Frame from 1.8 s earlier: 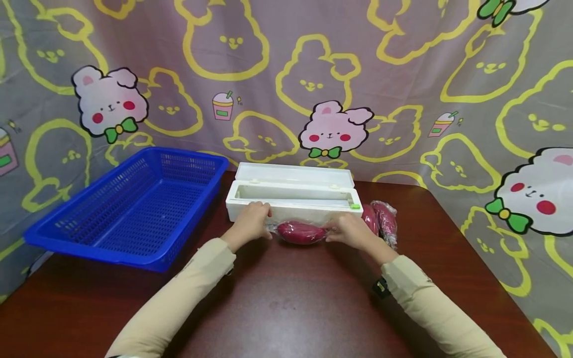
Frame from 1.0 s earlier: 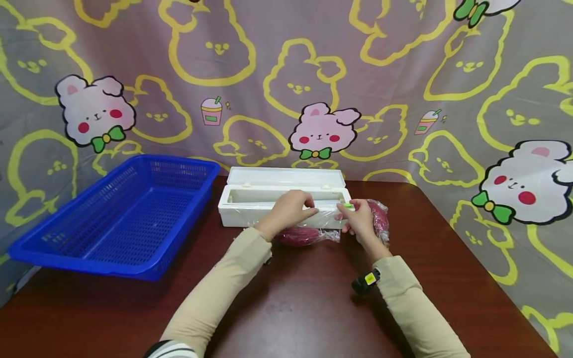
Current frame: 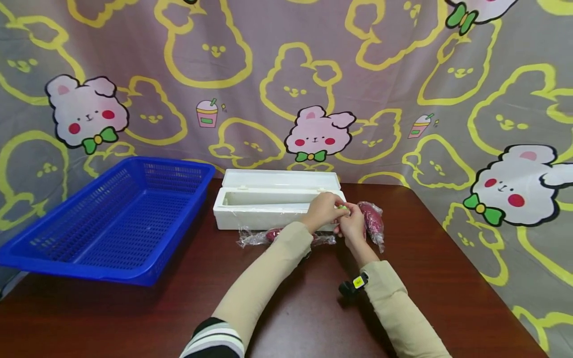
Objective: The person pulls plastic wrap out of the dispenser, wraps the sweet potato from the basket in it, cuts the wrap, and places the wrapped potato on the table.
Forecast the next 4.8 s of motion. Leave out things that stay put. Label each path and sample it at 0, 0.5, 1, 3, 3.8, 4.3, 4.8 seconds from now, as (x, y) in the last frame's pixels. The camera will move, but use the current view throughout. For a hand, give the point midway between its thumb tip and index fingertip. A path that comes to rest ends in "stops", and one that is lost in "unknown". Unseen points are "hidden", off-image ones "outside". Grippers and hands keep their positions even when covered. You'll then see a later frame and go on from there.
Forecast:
purple sweet potato: (276, 236) (276, 236) (276, 236) (276, 236) (276, 236) (276, 236) (297, 252)
clear plastic wrap sheet: (269, 227) (269, 227) (269, 227) (269, 227) (269, 227) (299, 261) (301, 257)
green slide cutter: (342, 208) (344, 209) (340, 208) (228, 204) (225, 203) stops
left hand: (346, 210) (343, 210) (341, 210) (230, 201) (241, 205) (251, 248) (283, 239)
right hand: (340, 210) (338, 211) (337, 212) (339, 211) (336, 213) (355, 252) (314, 238)

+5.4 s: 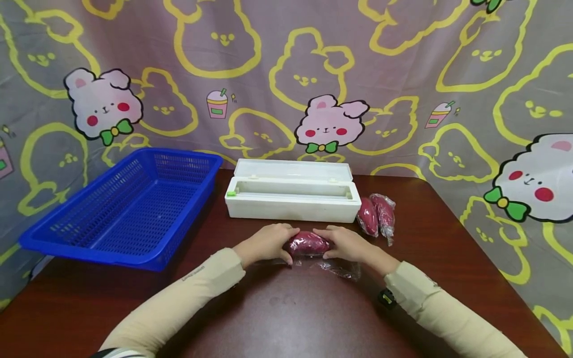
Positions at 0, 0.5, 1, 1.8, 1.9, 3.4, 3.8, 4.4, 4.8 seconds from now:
purple sweet potato: (307, 244) (304, 244) (309, 245) (311, 253) (309, 252) (306, 288) (301, 282) (300, 254) (303, 245)
clear plastic wrap sheet: (307, 254) (304, 248) (309, 246) (308, 253) (307, 252) (306, 284) (302, 279) (301, 252) (303, 244)
left hand: (297, 247) (291, 243) (297, 238) (293, 241) (293, 242) (290, 268) (286, 263) (284, 236) (289, 241)
right hand: (319, 244) (319, 240) (323, 242) (329, 248) (329, 250) (337, 285) (331, 265) (331, 245) (334, 238)

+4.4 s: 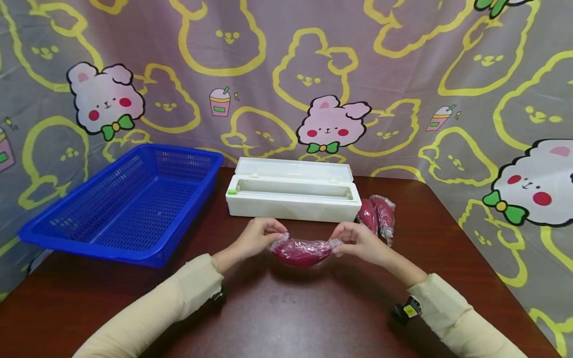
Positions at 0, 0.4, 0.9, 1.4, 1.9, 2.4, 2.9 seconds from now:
purple sweet potato: (303, 253) (305, 243) (306, 244) (312, 258) (326, 261) (370, 257) (379, 262)
clear plastic wrap sheet: (304, 251) (305, 242) (306, 243) (312, 257) (326, 260) (370, 257) (379, 262)
left hand: (285, 234) (290, 240) (293, 244) (301, 253) (307, 244) (309, 252) (308, 257)
right hand: (332, 245) (335, 237) (330, 241) (331, 256) (344, 268) (382, 269) (388, 276)

